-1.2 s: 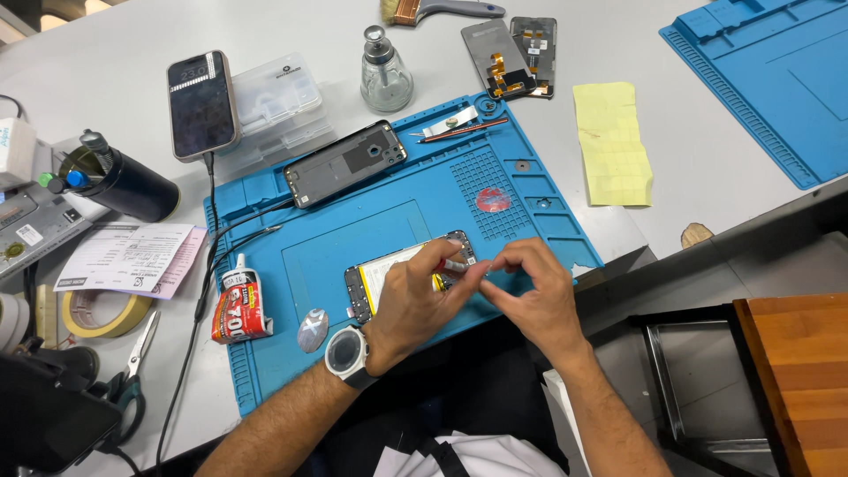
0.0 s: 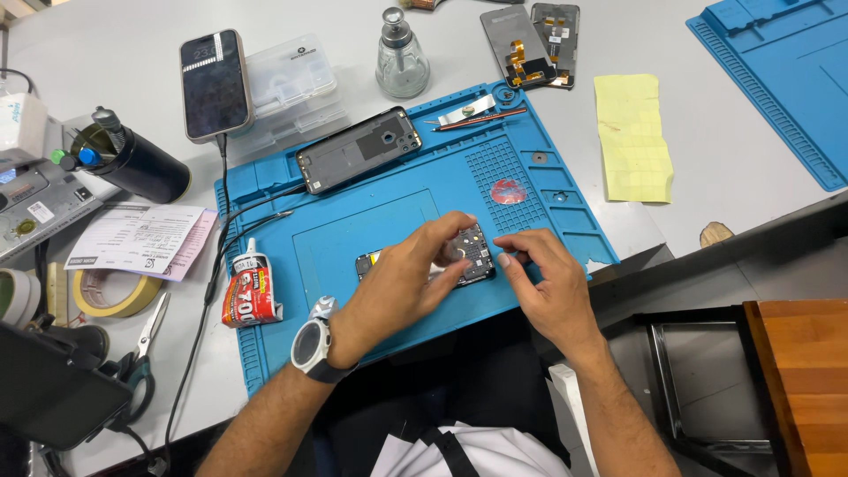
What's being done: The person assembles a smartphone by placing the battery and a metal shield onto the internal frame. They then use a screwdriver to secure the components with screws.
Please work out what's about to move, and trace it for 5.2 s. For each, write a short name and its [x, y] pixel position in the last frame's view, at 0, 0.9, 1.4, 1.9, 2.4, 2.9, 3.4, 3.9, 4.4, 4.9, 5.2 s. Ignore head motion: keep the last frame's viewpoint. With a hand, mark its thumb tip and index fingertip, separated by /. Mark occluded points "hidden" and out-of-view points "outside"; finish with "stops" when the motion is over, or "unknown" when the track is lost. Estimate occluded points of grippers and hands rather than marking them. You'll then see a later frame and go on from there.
silver screwdriver with red cap: [439, 268] [361, 175] [338, 166] [410, 196] [416, 203] [418, 202] [410, 199] [421, 206] [431, 214] hidden hidden
opened smartphone with exposed battery: [427, 264] [422, 270] [407, 275] [411, 274] [411, 270] [412, 269] [414, 269] [413, 269] [413, 270] [408, 270] [406, 271]
left hand: [464, 265]/[475, 213] [380, 195]/[361, 139] [357, 177]/[333, 127] [435, 205]/[393, 155] [443, 212]/[410, 171] [447, 210]/[412, 171] [438, 207]/[404, 171] [444, 217]/[410, 170] [453, 223]/[427, 173] [471, 246]/[495, 208] [471, 236]/[494, 188]
right hand: [502, 253]/[495, 241] [478, 281]/[488, 242] [476, 289]/[473, 250] [472, 286]/[473, 249] stops

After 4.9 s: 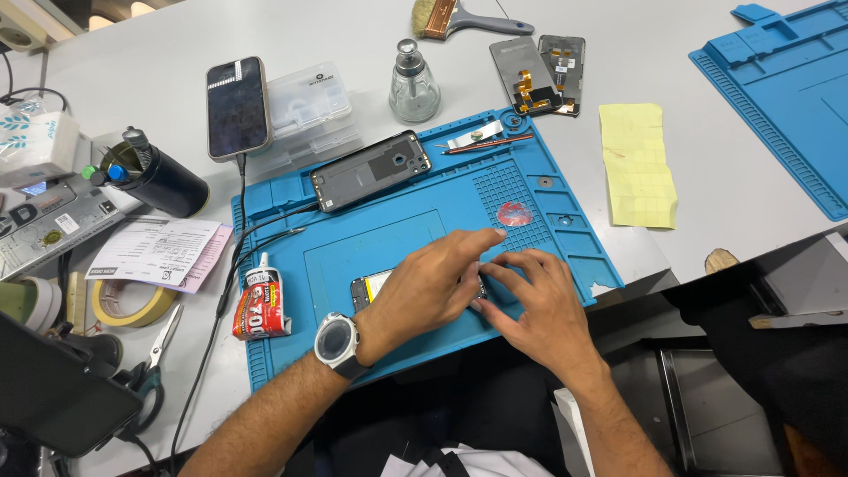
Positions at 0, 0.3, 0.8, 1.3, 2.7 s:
left hand: [476, 267]/[500, 231] [476, 257]/[499, 212] [478, 257]/[497, 210] [480, 257]/[499, 208] [374, 203]/[352, 135]

